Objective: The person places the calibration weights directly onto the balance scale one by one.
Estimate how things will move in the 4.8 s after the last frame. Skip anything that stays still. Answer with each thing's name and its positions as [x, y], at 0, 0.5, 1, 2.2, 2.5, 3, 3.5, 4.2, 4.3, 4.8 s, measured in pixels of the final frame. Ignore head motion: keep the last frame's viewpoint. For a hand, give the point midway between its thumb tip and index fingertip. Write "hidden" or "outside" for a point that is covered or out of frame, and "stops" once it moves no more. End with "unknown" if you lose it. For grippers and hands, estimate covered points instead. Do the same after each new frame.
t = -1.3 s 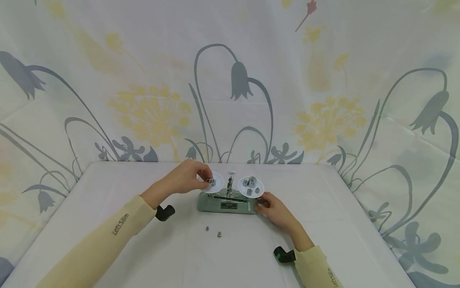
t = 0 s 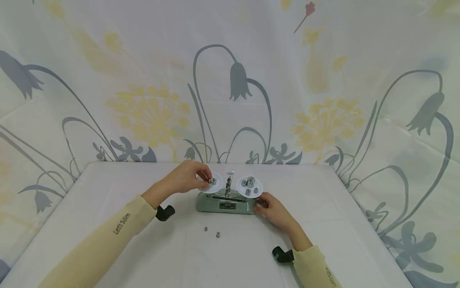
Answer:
left hand: [212, 183] [206, 182] [197, 184] [195, 212] [200, 219] [208, 226] [211, 228] [211, 228] [211, 228] [207, 222]

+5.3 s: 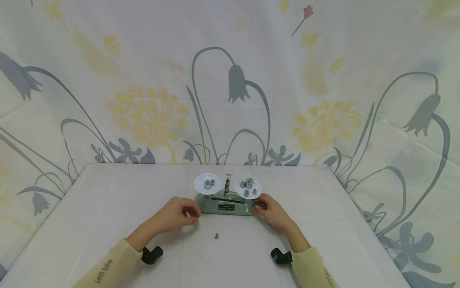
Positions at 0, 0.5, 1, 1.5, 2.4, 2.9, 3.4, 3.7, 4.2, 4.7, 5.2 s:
small silver calibration weight: [198, 218] [192, 211] [186, 201] [187, 194] [199, 187] [205, 187] stops
left hand: [200, 218] [195, 211] [189, 201] [190, 195] [201, 187] [207, 187] [207, 187] [207, 187] [207, 188] [205, 187] [201, 186]

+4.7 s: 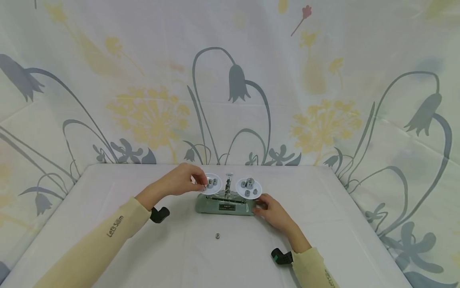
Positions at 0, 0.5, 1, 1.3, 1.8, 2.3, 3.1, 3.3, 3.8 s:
left hand: [206, 187] [201, 186] [197, 189] [195, 195] [199, 210] [211, 224] [219, 234] stops

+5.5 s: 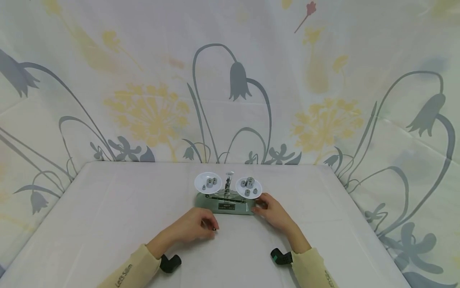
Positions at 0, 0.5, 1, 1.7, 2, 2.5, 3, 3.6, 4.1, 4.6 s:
medium silver calibration weight: [214, 229] [207, 224] [198, 216] [190, 204] [190, 199] [193, 191] [197, 184] [201, 181] [204, 177] [205, 177]
left hand: [218, 232] [211, 226] [202, 217] [193, 205] [193, 200] [196, 192] [201, 186] [205, 183] [208, 178] [208, 178]

